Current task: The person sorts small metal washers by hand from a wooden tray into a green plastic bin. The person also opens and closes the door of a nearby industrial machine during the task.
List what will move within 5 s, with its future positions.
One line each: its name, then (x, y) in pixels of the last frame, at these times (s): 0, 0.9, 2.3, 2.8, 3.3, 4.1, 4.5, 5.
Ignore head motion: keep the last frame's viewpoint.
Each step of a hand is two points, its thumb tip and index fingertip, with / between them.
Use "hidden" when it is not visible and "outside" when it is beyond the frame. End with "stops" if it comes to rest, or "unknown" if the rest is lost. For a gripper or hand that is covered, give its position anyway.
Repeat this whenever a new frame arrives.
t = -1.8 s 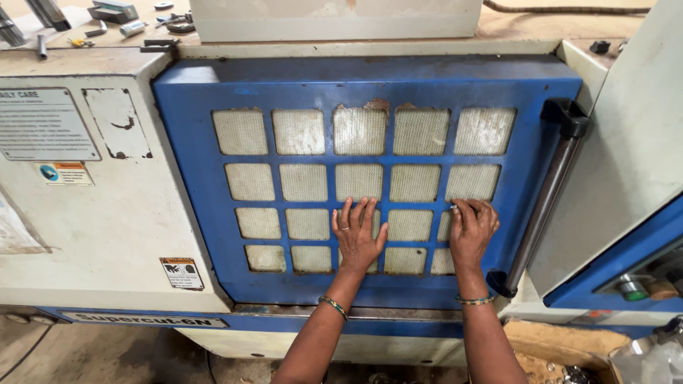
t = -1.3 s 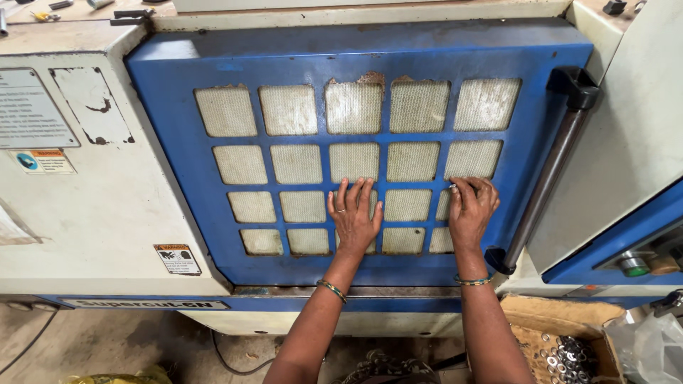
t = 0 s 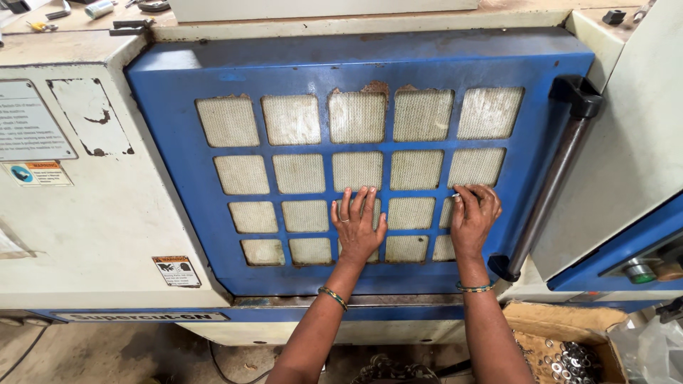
left hand: (382, 213)/(373, 190) (382, 214)/(373, 189) (371, 208)/(362, 186) stops

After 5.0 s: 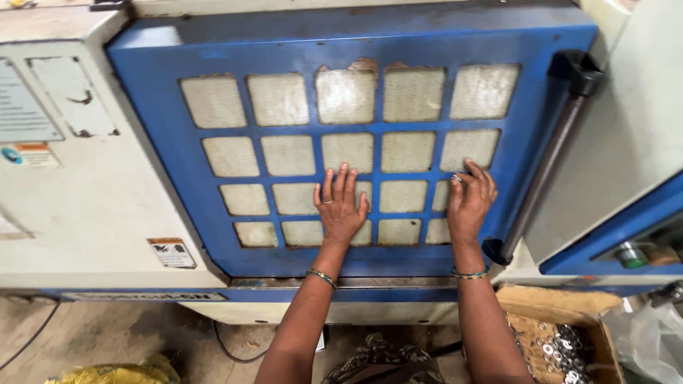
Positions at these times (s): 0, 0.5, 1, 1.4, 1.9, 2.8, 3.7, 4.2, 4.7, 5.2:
blue sliding machine door: (348, 154) (348, 154) (348, 154) (348, 154) (346, 164) (269, 191) (213, 172) (208, 173) (186, 178) (195, 189)
small metal washer: (456, 177) (453, 182) (463, 185) (526, 208) (509, 228) (414, 239) (342, 194) (337, 184) (332, 176) (328, 169)
left hand: (363, 192)/(352, 169) (363, 194)/(351, 170) (406, 181)/(395, 159) (540, 159)/(547, 145) (553, 162)/(558, 170) (330, 176)/(342, 180) (193, 185)/(175, 190) (189, 191)/(171, 198) (186, 196)/(170, 206) (195, 200)/(181, 209)
right hand: (454, 179)/(458, 176) (451, 183)/(456, 179) (462, 186)/(465, 182) (525, 210)/(529, 206) (510, 230)/(515, 226) (420, 242)/(415, 239) (343, 193)/(341, 196) (320, 174)/(320, 174) (315, 174)/(315, 175) (322, 175)/(327, 171)

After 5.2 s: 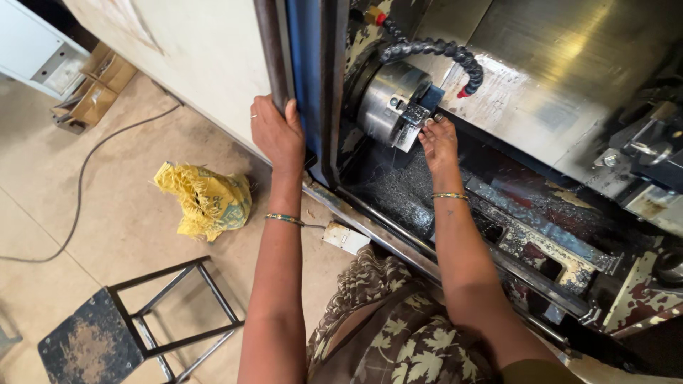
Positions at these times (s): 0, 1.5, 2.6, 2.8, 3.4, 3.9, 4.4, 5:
blue sliding machine door: (302, 77) (293, 77) (288, 58) (288, 59) (298, 56) (320, 50) (396, 80) (473, 128)
small metal washer: (439, 117) (422, 127) (420, 118) (420, 119) (417, 126) hidden hidden hidden
left hand: (294, 96)/(279, 98) (288, 101)/(274, 107) (282, 98)/(272, 106) (283, 97)/(273, 106) (285, 103)/(276, 105) (309, 120)/(303, 114) (430, 204)/(433, 204) (568, 317)/(564, 312)
right hand: (429, 121)/(437, 119) (425, 128)/(427, 126) (416, 139)/(418, 117) (416, 139)/(418, 117) (417, 147)/(419, 126) (420, 171)/(445, 145) (559, 328)/(644, 346) outside

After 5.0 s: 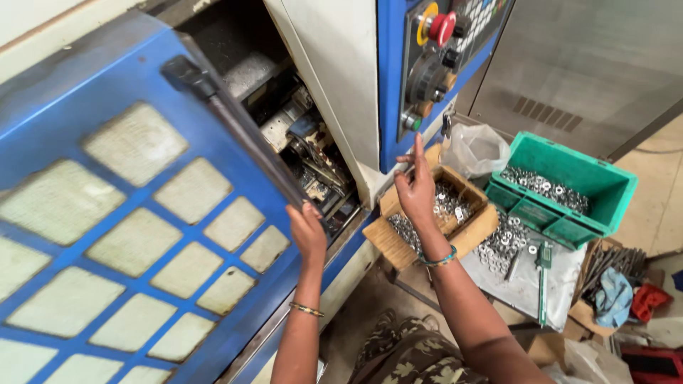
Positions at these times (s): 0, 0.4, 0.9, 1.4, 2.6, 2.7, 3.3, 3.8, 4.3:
blue sliding machine door: (123, 251) (105, 242) (135, 227) (153, 214) stops
left hand: (307, 205)/(307, 205) (323, 188)/(320, 193) (332, 187)/(323, 193) (334, 188)/(309, 180) (331, 176)/(299, 166) (329, 173)/(296, 162) (321, 165)/(288, 152) stops
right hand: (401, 175)/(421, 135) (393, 173)/(402, 138) (406, 171)/(407, 145) (449, 137)/(435, 99) (428, 172)/(425, 131) (419, 180)/(414, 139) (443, 145)/(435, 102) (453, 131)/(429, 102) (425, 173)/(416, 138)

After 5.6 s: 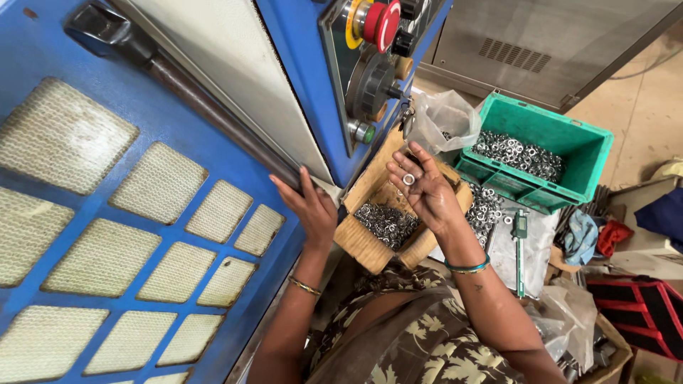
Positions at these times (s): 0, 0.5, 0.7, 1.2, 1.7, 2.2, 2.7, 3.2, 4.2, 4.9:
shiny metal washer: (409, 179) (412, 194) (402, 204) (388, 211) (391, 212) (400, 198) hidden hidden (525, 157) hidden
left hand: (318, 188)/(302, 168) (393, 215)/(395, 206) (396, 215)/(397, 203) (389, 210)/(387, 207) (385, 216)/(395, 210) (396, 209)/(403, 200) (409, 202)/(416, 194) (445, 199)/(450, 191) (409, 218)/(403, 214) (373, 228)/(377, 229)
right hand: (412, 187)/(411, 145) (413, 202)/(408, 177) (405, 209)/(396, 190) (393, 216)/(387, 199) (398, 209)/(400, 214) (405, 202)/(407, 199) (421, 196)/(422, 191) (460, 194)/(456, 191) (527, 160)/(528, 150) (411, 228)/(405, 224)

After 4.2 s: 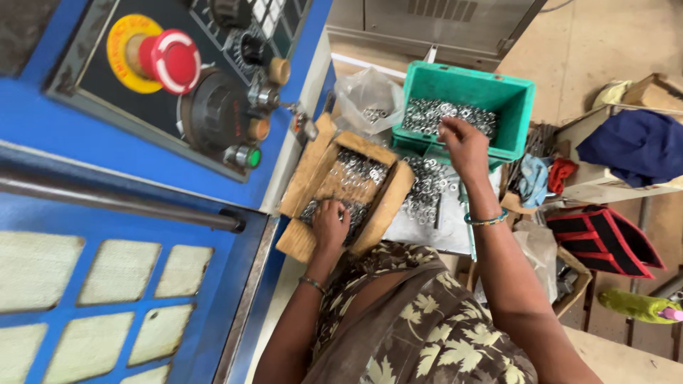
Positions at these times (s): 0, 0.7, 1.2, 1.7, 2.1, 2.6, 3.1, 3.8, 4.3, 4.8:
left hand: (347, 211)/(341, 208) (319, 226)/(324, 226) (326, 222)/(330, 219) (336, 214)/(339, 213) (337, 212)/(340, 211) (335, 212)/(338, 212) (333, 211)/(337, 210) (333, 214)/(332, 207) (330, 207)/(334, 201) (330, 205)/(337, 204)
right hand: (442, 131)/(442, 120) (357, 217)/(351, 214) (353, 220)/(355, 220) (350, 234)/(352, 236) (347, 232)/(347, 232) (348, 232)/(350, 235) (348, 238)/(347, 232) (349, 210)/(344, 206) (354, 204)/(346, 200) (355, 202)/(352, 201)

